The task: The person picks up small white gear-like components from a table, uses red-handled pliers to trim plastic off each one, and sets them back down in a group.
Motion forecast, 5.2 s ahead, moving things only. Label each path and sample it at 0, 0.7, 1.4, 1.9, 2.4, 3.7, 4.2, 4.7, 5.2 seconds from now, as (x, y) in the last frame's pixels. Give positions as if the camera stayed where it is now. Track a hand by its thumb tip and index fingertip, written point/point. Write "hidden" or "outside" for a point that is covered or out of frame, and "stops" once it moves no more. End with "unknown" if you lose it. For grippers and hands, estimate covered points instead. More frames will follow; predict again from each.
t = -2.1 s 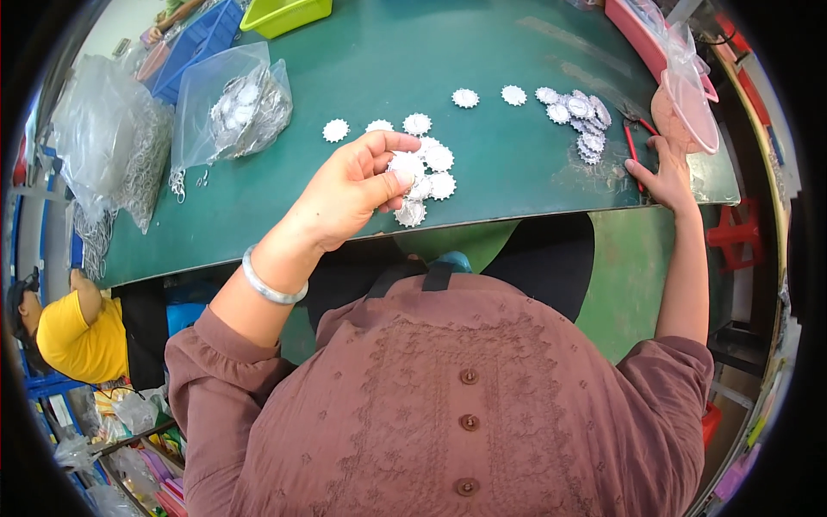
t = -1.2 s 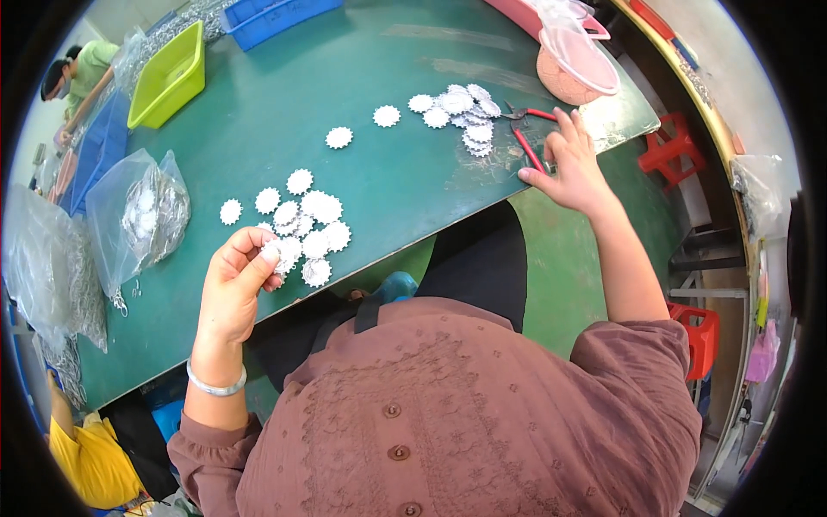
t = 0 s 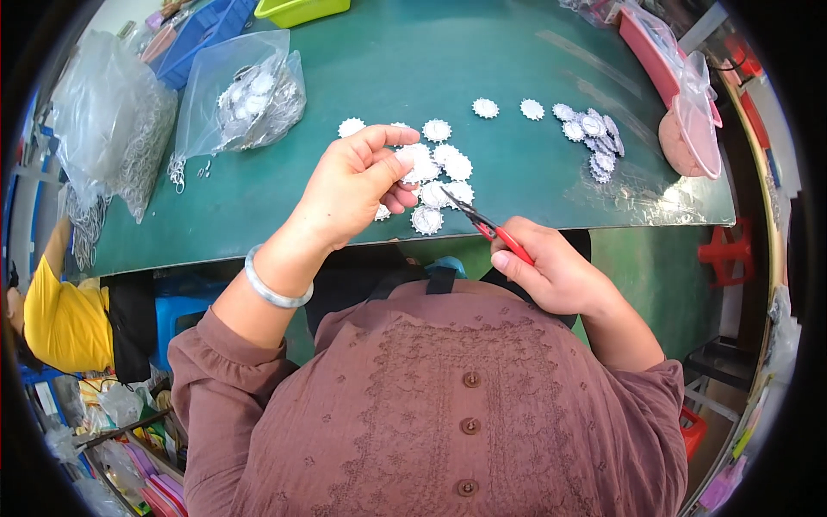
red-handled pliers: (483, 225) (460, 233) (456, 240) (452, 239) (454, 241) (451, 248) (475, 228) (486, 230) (650, 145)
white gear-like piece: (413, 162) (416, 169) (416, 181) (418, 184) (418, 186) (422, 193) (385, 152) (390, 153) (326, 160)
left hand: (409, 155)/(420, 144) (412, 160)/(426, 152) (413, 173)/(435, 165) (416, 176)/(436, 168) (416, 177)/(435, 172) (423, 194)/(440, 182) (385, 148)/(399, 135) (385, 147)/(401, 134) (330, 127)/(337, 135)
right hand: (498, 261)/(502, 252) (485, 261)/(491, 253) (485, 263)/(496, 256) (485, 263)/(496, 256) (486, 264)/(494, 255) (487, 265)/(494, 257) (498, 253)/(512, 247) (501, 249)/(520, 244) (635, 161)/(649, 162)

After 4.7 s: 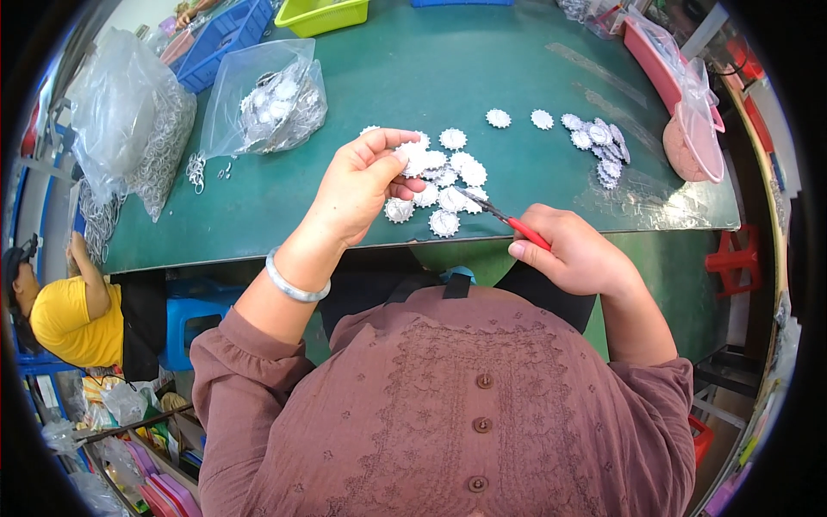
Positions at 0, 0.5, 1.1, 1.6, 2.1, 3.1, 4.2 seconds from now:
red-handled pliers: (507, 220) (651, 151) (648, 162) (505, 206) (492, 224) (489, 228) (490, 232)
white gear-like piece: (411, 159) (349, 165) hidden hidden hidden hidden hidden
white gear-like piece: (421, 140) (421, 140) (417, 137) (440, 154) (437, 187) (434, 198) (434, 207)
left hand: (406, 153)/(421, 142) (354, 134)/(360, 141) (410, 144)/(402, 134) (437, 139)/(444, 143) (451, 170)/(462, 180) (453, 185)/(456, 196) (454, 194)/(459, 208)
right hand: (515, 251)/(532, 247) (640, 168)/(654, 169) (639, 175)/(649, 175) (527, 240)/(529, 236) (514, 256)/(518, 253) (509, 257)/(520, 252) (510, 264)/(517, 253)

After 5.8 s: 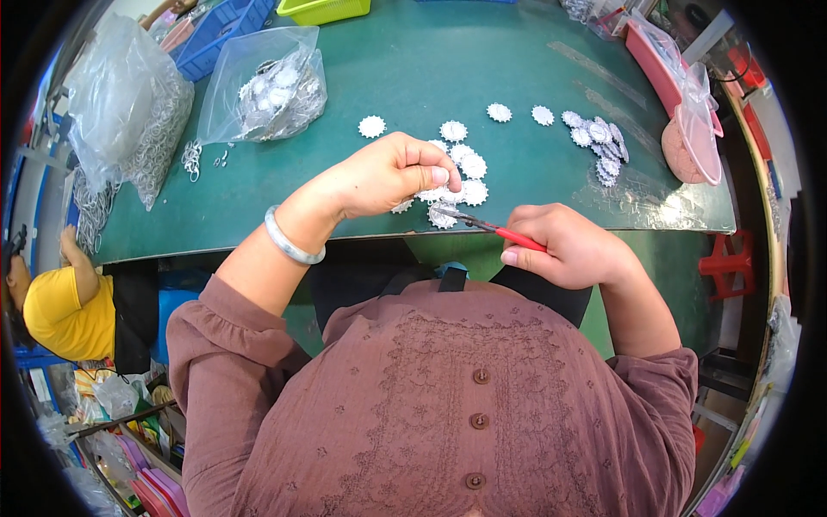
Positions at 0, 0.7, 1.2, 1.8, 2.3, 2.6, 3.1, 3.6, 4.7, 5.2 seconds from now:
red-handled pliers: (488, 227) (488, 227) (488, 231) (487, 225) (507, 191) (498, 177) (490, 175) stops
white gear-like piece: (433, 193) (438, 198) (439, 204) (438, 194) (407, 146) (417, 154) (426, 158) stops
left hand: (452, 179)/(455, 193) (453, 186)/(457, 195) (454, 192)/(459, 200) (455, 177)/(459, 188) (409, 135)/(405, 132) (416, 142)/(412, 139) (426, 149)/(421, 142) (428, 151)/(424, 144) stops
right hand: (508, 259)/(517, 255) (505, 257)/(518, 252) (507, 259)/(516, 254) (507, 257)/(518, 253) (514, 227)/(526, 228) (507, 216)/(515, 212) (500, 210)/(511, 204) stops

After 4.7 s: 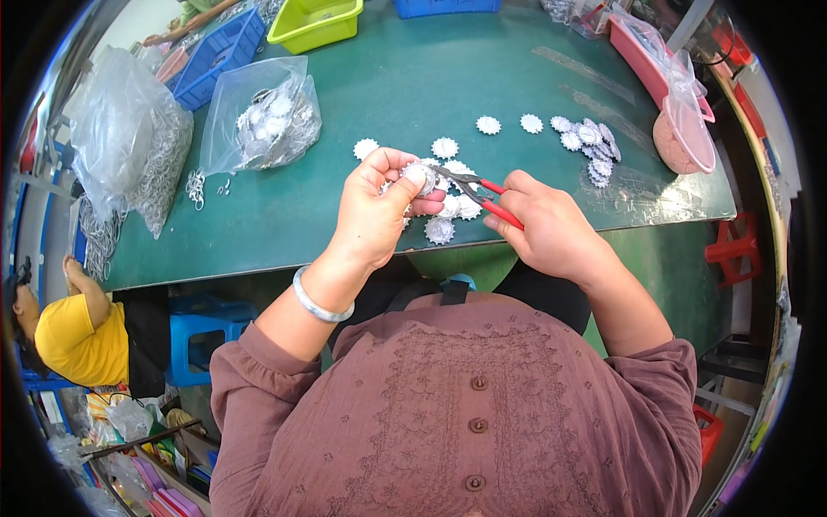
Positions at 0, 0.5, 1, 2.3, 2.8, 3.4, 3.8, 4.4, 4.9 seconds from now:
red-handled pliers: (477, 189) (478, 189) hidden (477, 190) (476, 189) (616, 156) (606, 160) (522, 173) (468, 199)
white gear-like piece: (419, 178) (420, 179) (419, 179) (419, 180) (421, 179) (401, 168) (348, 180) hidden hidden
left hand: (421, 172)/(419, 164) (422, 171)/(420, 164) (421, 172)/(420, 165) (422, 171)/(422, 164) (422, 169)/(422, 164) (398, 160)/(399, 154) (343, 154)/(352, 156) (394, 186)/(388, 177) (405, 180)/(405, 169)

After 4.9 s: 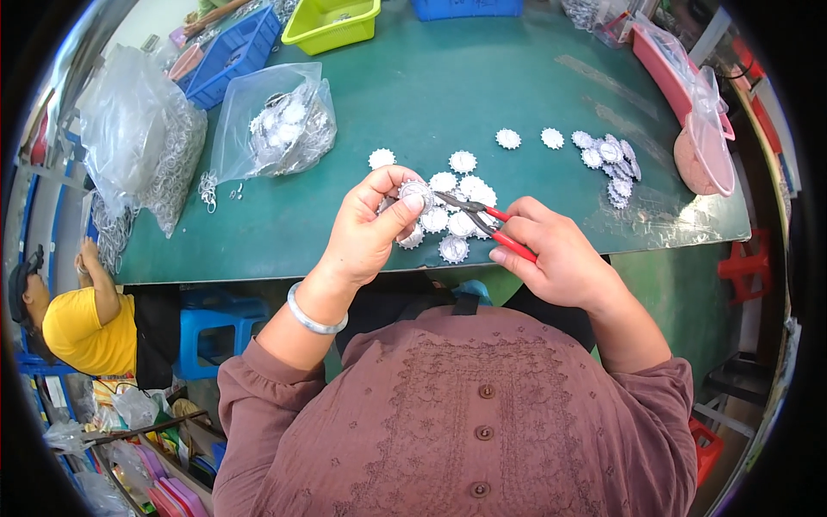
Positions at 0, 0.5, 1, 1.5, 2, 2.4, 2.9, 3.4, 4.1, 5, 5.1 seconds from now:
red-handled pliers: (483, 218) (482, 219) (479, 222) (479, 222) (477, 228) (476, 224) (478, 226) (478, 224) (479, 216) (493, 207) (496, 205)
left hand: (419, 198)/(420, 186) (422, 205)/(421, 196) (419, 205)/(419, 201) (421, 207)/(421, 203) (428, 210)/(429, 203) (429, 207)/(430, 202) (425, 204)/(429, 197) (427, 204)/(431, 194) (426, 198)/(429, 191) (422, 198)/(428, 181) (419, 199)/(425, 178)
right hand: (500, 256)/(505, 243) (495, 259)/(502, 248) (495, 262)/(503, 251) (494, 263)/(502, 251) (495, 263)/(507, 254) (496, 257)/(509, 247) (492, 261)/(504, 257) (496, 258)/(509, 253) (494, 253)/(511, 244) (504, 242)/(521, 233) (507, 240)/(525, 233)

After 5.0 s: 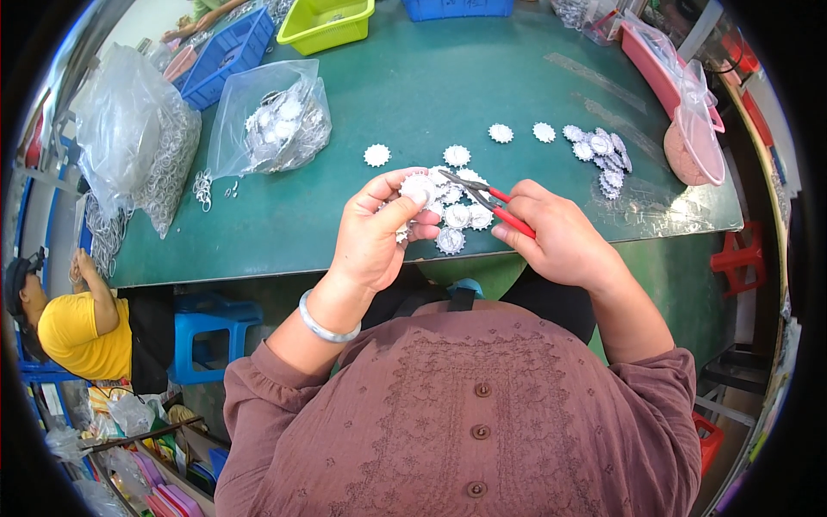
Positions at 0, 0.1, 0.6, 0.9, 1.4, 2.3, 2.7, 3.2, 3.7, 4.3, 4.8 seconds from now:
red-handled pliers: (488, 198) (491, 196) (501, 194) (511, 193) (498, 193) (478, 201) (480, 202) (509, 171) (517, 166) (514, 173) (513, 176)
white gear-like piece: hidden hidden (378, 225) hidden hidden hidden hidden hidden (399, 225) (368, 226) (361, 227)
white gear-like piece: hidden hidden (379, 215) hidden hidden hidden hidden (408, 215) (404, 214) (372, 215) (369, 216)
white gear-like piece: (417, 190) (418, 189) (390, 187) hidden hidden hidden hidden hidden (402, 220) (370, 221) (365, 222)
white gear-like piece: (376, 155) (376, 155) (376, 155) (376, 155) (381, 156) (423, 184) (422, 185) (420, 176) (420, 177) (377, 177) (371, 193)
left hand: (419, 190)/(424, 173) (416, 190)/(421, 171) (368, 177)/(388, 176) (349, 156)/(348, 162) (387, 158)/(377, 156) (428, 181)/(426, 175) (427, 182)/(427, 177) (413, 174)/(419, 167) (387, 173)/(417, 167) (353, 178)/(382, 167) (342, 172)/(374, 174)
right hand: (500, 232)/(517, 224) (503, 230)/(521, 224) (511, 228)/(529, 222) (517, 225)/(535, 222) (506, 226)/(524, 224) (493, 235)/(508, 228) (500, 235)/(512, 229) (509, 208)/(523, 209) (517, 201)/(526, 204) (514, 206)/(526, 211) (515, 209)/(527, 214)

